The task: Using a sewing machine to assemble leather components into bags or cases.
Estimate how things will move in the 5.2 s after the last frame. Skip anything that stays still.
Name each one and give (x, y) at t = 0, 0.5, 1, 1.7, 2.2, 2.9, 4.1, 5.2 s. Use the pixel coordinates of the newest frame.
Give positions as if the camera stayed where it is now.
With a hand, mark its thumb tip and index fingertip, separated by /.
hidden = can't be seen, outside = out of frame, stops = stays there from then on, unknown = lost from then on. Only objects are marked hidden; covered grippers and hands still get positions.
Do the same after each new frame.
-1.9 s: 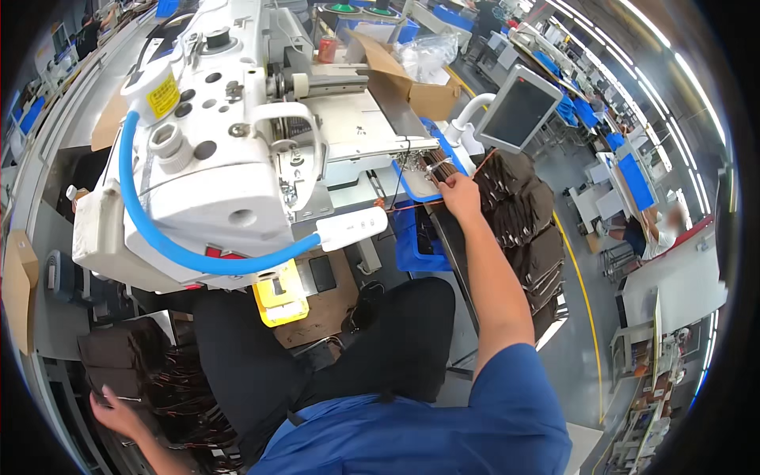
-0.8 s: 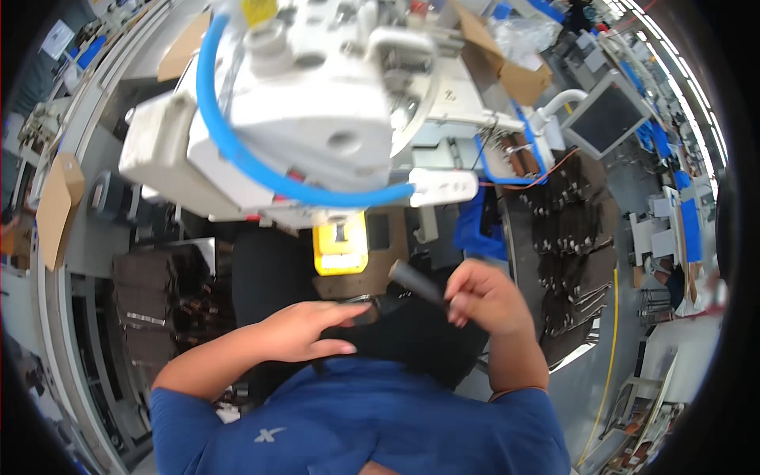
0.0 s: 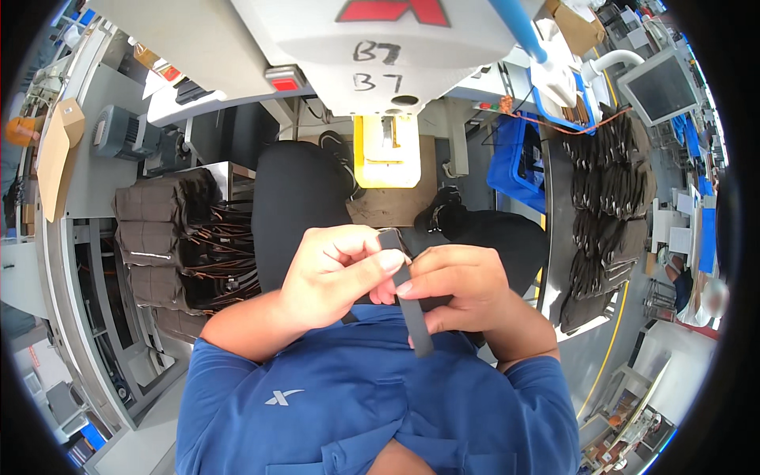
dark leather strip: (406, 293) (429, 244) (414, 239) (402, 263) (391, 270) (397, 299) (414, 297) (450, 258)
left hand: (388, 256)/(397, 267) (375, 240)/(374, 250) (371, 225)/(366, 247) (380, 265)/(391, 245) (378, 273)/(372, 252) (388, 333)/(405, 274) (402, 337)/(413, 278) (412, 305)/(404, 257)
right hand: (409, 328)/(401, 292) (461, 241)/(432, 244) (459, 234)/(424, 236) (405, 299)/(410, 278) (392, 287)/(409, 265) (394, 320)/(405, 304) (424, 307)/(419, 324) (442, 264)/(437, 244)

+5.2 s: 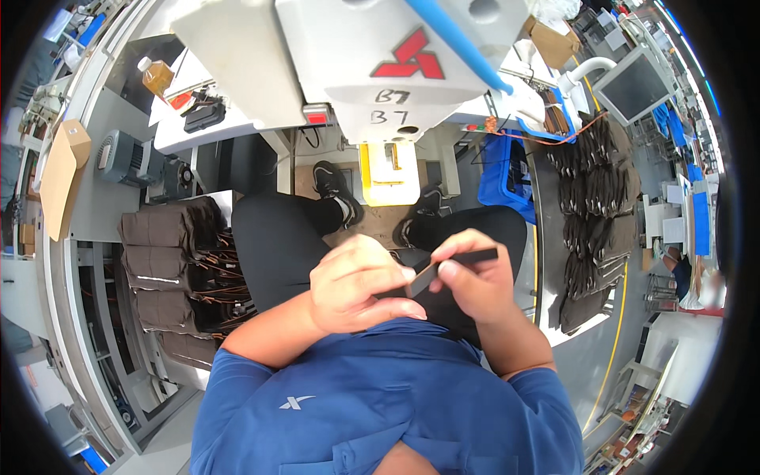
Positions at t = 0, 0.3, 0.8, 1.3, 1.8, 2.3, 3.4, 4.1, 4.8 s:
dark leather strip: (449, 264) (473, 221) (466, 219) (430, 191) (387, 167) hidden (374, 168) (353, 130) (343, 124)
left hand: (418, 309)/(408, 265) (415, 264)/(388, 201) (341, 230)/(326, 176) (342, 211)/(343, 185) (371, 204)/(371, 165) (374, 200)/(386, 169) (359, 220)/(359, 158) (352, 228)/(347, 158) (337, 245)/(335, 162)
right hand: (442, 271)/(436, 253) (466, 220)/(461, 211) (459, 214)/(459, 196) (444, 178)/(435, 166) (400, 142)/(399, 142) (399, 146)/(400, 142) (423, 181)/(402, 155) (405, 212)/(389, 190) (384, 225)/(374, 204)

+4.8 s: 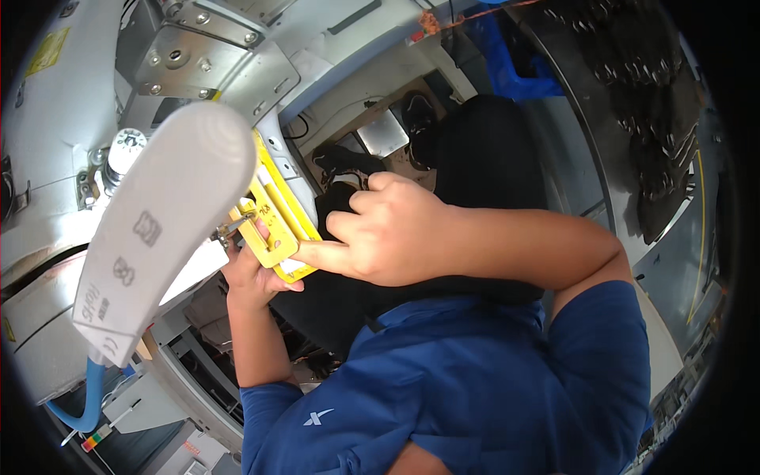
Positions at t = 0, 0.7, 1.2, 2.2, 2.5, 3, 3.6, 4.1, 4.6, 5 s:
dark leather strip: (231, 198) (233, 187) (230, 197) (230, 180) (236, 210) (246, 252) (243, 256) (243, 247) (244, 236) (244, 236)
small metal ring: hidden hidden hidden hidden hidden hidden hidden hidden outside (211, 173)
left hand: (311, 297)/(265, 214) (304, 279)/(256, 211) (312, 279)/(278, 222) (302, 286)/(286, 240) (309, 273)/(297, 229) (347, 243)/(315, 215) (351, 255)/(312, 215) (328, 259)/(305, 216) (321, 232)/(311, 214) (343, 237)/(334, 228)
right hand: (341, 260)/(314, 249) (316, 276)/(308, 243) (342, 281)/(307, 241) (328, 210)/(299, 199) (352, 231)/(312, 216) unknown

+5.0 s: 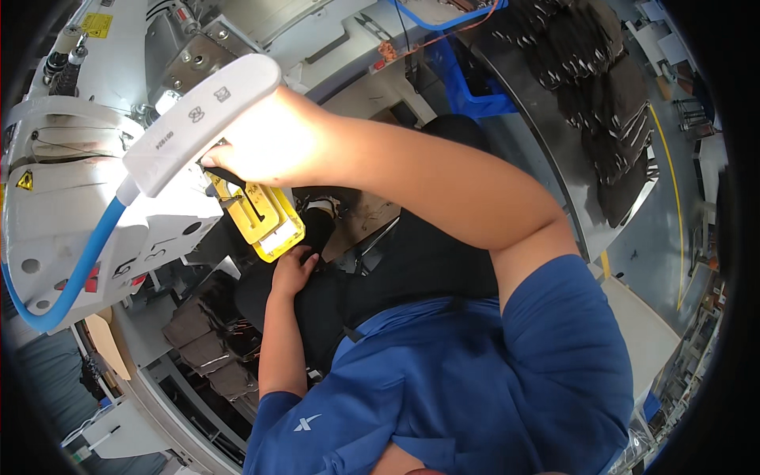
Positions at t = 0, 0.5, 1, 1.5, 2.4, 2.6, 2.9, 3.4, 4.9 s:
dark leather strip: (237, 185) (243, 192) (244, 209) stops
dark brown zippered pouch: hidden hidden (623, 188) (616, 182) (395, 350) (381, 316) (410, 317) (414, 361) (317, 329)
left hand: (316, 257)/(307, 249) (317, 255)/(307, 247) (307, 253)/(303, 247) (312, 253)/(306, 248) (430, 347)/(420, 304) (412, 339)/(397, 312) (426, 350)/(408, 346) (380, 384)/(389, 373) (278, 354)/(352, 259)
right hand: (217, 154)/(201, 147) (226, 169)/(216, 146) (598, 146)/(607, 139) (612, 205)/(612, 214) (435, 275)/(465, 265) (380, 267)/(408, 266) (421, 301)/(452, 294) (391, 374)/(377, 300) (370, 330)/(325, 250)

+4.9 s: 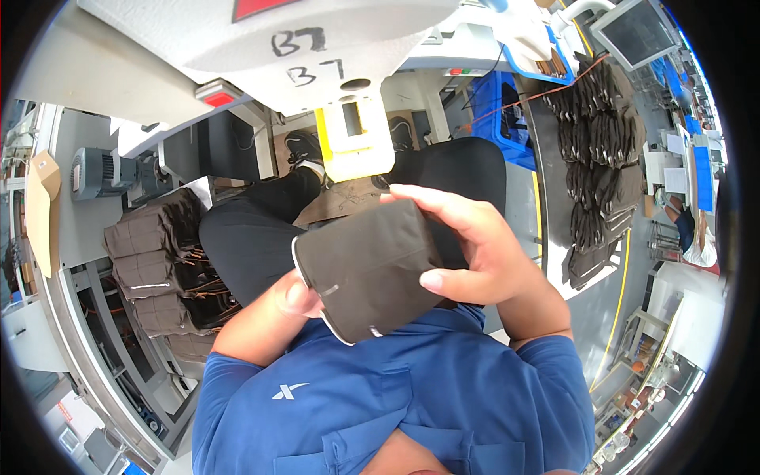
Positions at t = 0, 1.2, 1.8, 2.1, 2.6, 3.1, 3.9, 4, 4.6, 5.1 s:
dark brown zippered pouch: (368, 268) (414, 275) (432, 312) (440, 324) (436, 317) (430, 284) (374, 286) (367, 285) (366, 224) (355, 174)
left hand: (311, 286)/(400, 215) (354, 341)/(428, 279) (376, 389)/(433, 363) (369, 390)/(409, 355) (371, 362)/(370, 345) (381, 314)/(410, 290) (368, 289)/(359, 271) (369, 277)/(356, 264) (326, 178)/(317, 197) (299, 117)/(305, 104)
right hand: (424, 282)/(398, 193) (424, 243)/(447, 244) (397, 286)/(391, 267) (358, 325)/(398, 313) (358, 307)/(407, 271) (396, 264)/(440, 222) (391, 294)/(397, 252) (394, 292)/(399, 253) (395, 168)/(414, 183) (380, 114)/(409, 125)

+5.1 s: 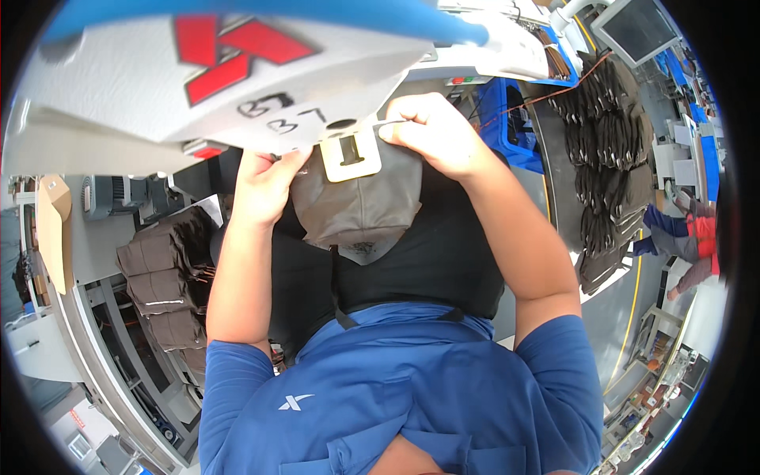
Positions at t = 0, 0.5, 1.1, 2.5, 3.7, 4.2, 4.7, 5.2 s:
dark brown zippered pouch: (359, 197) (350, 195) (366, 189) (357, 218) (361, 220) stops
left hand: (301, 140)/(306, 127) (271, 151)/(269, 129) (278, 106)/(281, 88) (268, 149)/(275, 137) (273, 174)/(282, 167) (279, 184)/(287, 181) (289, 182)/(297, 186) (289, 185)/(296, 187)
right hand: (382, 134)/(412, 143) (373, 124)/(379, 132) (365, 144)/(369, 152) (363, 162)/(363, 163) (361, 163)/(361, 162) (362, 159)/(365, 163) (359, 165)/(352, 164) (358, 161)/(356, 163)

